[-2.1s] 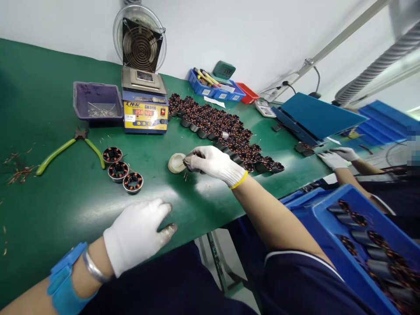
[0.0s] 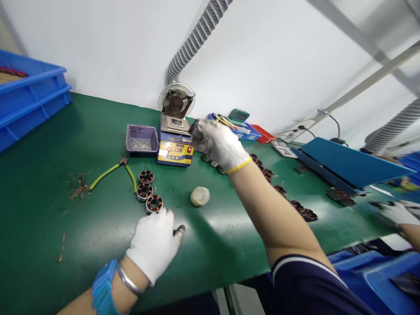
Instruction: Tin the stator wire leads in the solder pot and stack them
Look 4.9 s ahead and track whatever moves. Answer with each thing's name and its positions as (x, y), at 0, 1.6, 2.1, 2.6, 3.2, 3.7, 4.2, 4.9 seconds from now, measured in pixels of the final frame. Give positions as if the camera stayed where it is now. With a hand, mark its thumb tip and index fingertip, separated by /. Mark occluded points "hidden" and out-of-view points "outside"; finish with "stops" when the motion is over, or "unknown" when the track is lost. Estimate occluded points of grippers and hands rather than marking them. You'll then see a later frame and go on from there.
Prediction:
copper-wound stator: (198, 131) (157, 209) stops
copper-wound stator: hidden (180, 230) (186, 240) (194, 256) (194, 247) (176, 222) (184, 220) (193, 225)
left hand: (177, 224)/(169, 224) (177, 209)/(187, 226) unknown
right hand: (195, 127)/(192, 128) (194, 264)/(187, 263) (200, 219)/(198, 220) (208, 242)/(204, 244) (218, 272)/(206, 270) (208, 245)/(212, 222) (182, 233)/(185, 207) (194, 234)/(196, 212)

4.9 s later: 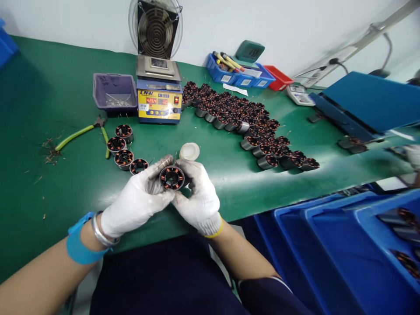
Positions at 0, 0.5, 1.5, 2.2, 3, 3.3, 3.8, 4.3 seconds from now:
copper-wound stator: (173, 179) (172, 183) (170, 183) (171, 199) (184, 201) (183, 200) (203, 171) (206, 162)
left hand: (182, 193)/(173, 158) (185, 200)/(177, 162) (173, 201)/(179, 165) (175, 188)/(174, 170) (171, 182)/(164, 191) (166, 179)/(158, 189) (156, 167)/(157, 183) (186, 199)/(184, 211)
right hand: (176, 187)/(174, 165) (176, 192)/(176, 169) (172, 195)/(173, 171) (169, 207)/(167, 181) (182, 215)/(181, 186) (181, 215)/(180, 187) (197, 184)/(202, 163) (200, 167)/(204, 154)

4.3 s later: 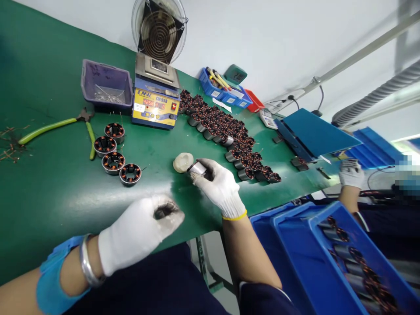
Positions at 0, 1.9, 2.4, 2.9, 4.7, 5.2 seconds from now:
copper-wound stator: (113, 163) (113, 163) (113, 163) hidden (98, 163) outside
copper-wound stator: (198, 171) hidden (175, 76) (142, 159) hidden hidden
left hand: (183, 211)/(179, 223) (155, 191)/(152, 178) (163, 191)/(161, 181) unknown

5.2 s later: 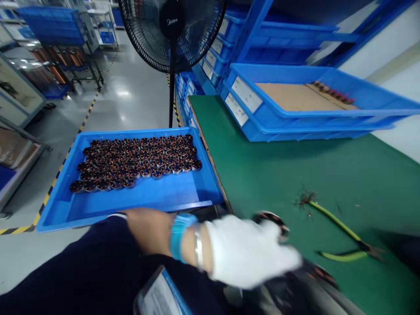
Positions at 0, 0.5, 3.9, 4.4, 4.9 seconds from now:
copper-wound stator: (272, 224) (151, 190) hidden hidden hidden
left hand: (274, 267)/(281, 260) (150, 194)/(154, 186) unknown

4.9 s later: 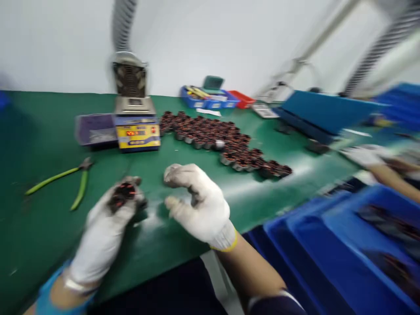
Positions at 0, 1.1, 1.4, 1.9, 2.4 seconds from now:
copper-wound stator: (123, 196) (148, 210) (164, 203) (183, 187) (188, 182)
left hand: (133, 201)/(131, 185) (97, 188)/(100, 198) (122, 197)/(117, 217) (147, 212)/(148, 214) (151, 219)/(152, 211)
right hand: (162, 205)/(166, 187) (152, 216)/(142, 194) (162, 211)/(161, 188) (179, 195)/(184, 178) (183, 187)/(190, 171)

